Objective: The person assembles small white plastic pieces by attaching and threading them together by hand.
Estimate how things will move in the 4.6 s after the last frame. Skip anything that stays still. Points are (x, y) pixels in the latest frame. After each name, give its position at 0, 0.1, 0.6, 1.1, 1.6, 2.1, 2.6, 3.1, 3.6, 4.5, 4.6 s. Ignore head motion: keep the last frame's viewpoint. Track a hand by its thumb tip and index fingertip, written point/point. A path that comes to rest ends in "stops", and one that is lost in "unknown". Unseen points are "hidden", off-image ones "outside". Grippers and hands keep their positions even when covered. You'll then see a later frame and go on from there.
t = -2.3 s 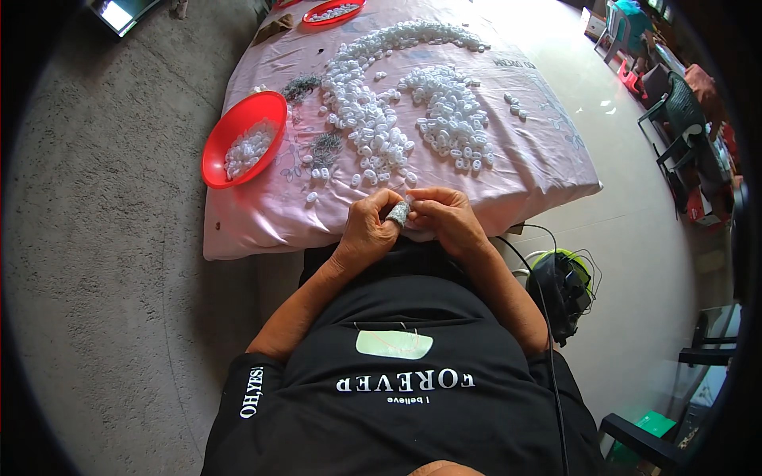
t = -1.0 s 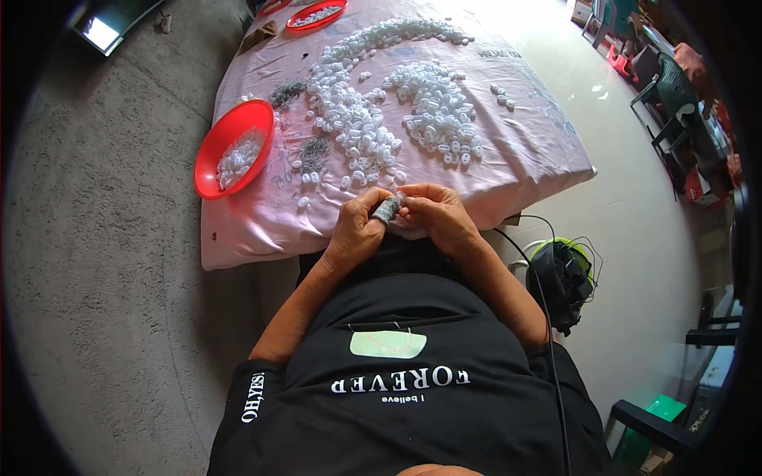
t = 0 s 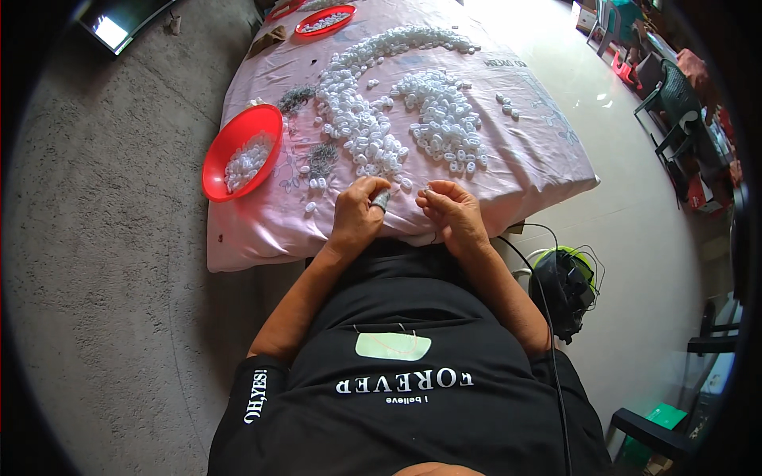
small white plastic piece with metal spring: (426, 192) (425, 191) (424, 190) (421, 192) (413, 202) stops
left hand: (379, 197)/(385, 189) (378, 194)/(392, 180) (395, 186)/(402, 178) (394, 182)/(398, 176) (388, 188)/(395, 181) (390, 192)/(398, 185) (392, 194)/(400, 187) (393, 195)/(402, 187) (396, 194)/(405, 187) stops
right hand: (430, 193)/(430, 186) (430, 193)/(430, 187) (431, 191)/(429, 186) (428, 193)/(423, 185) (421, 200)/(417, 193) stops

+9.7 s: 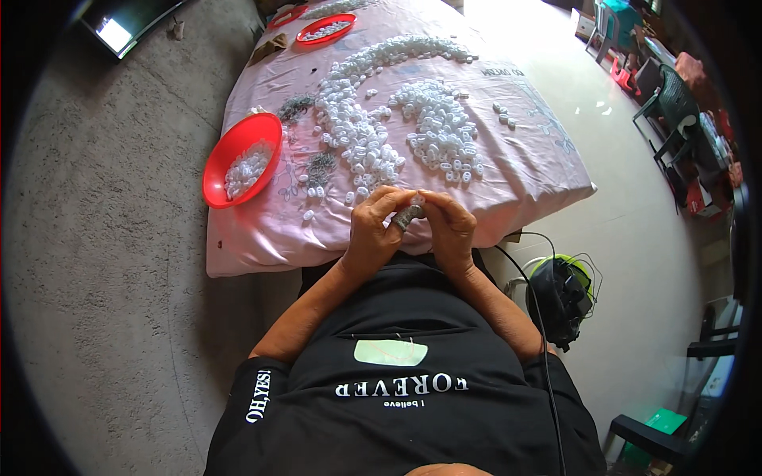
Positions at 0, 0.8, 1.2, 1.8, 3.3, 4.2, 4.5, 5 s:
left hand: (411, 210)/(415, 193) (414, 206)/(416, 198) (286, 171)/(289, 154) (318, 337)/(330, 344) outside (322, 294)/(334, 271) (321, 286)/(312, 282) (318, 291)/(321, 277)
right hand: (423, 205)/(420, 195) (425, 205)/(419, 194) (429, 201)/(426, 186) (416, 160)/(412, 148) (417, 164)/(414, 152) (422, 162)/(417, 150) (419, 166)/(414, 156) (410, 177)/(406, 170)

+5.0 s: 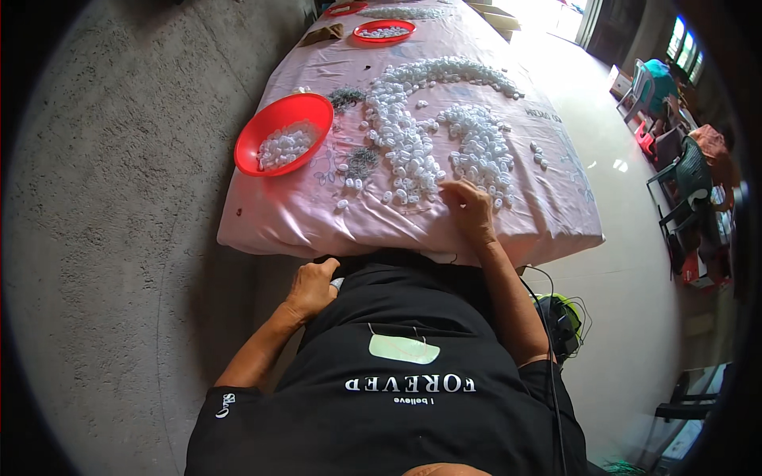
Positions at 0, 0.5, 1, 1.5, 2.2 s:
left hand: (330, 281)/(336, 268) (379, 204)/(395, 193) (385, 198)/(391, 191) (394, 198)/(402, 181) (399, 198)/(408, 185)
right hand: (445, 190)/(443, 183) (430, 210)/(431, 209) (433, 207)/(433, 206) (434, 203)/(436, 197) (440, 197)/(442, 193)

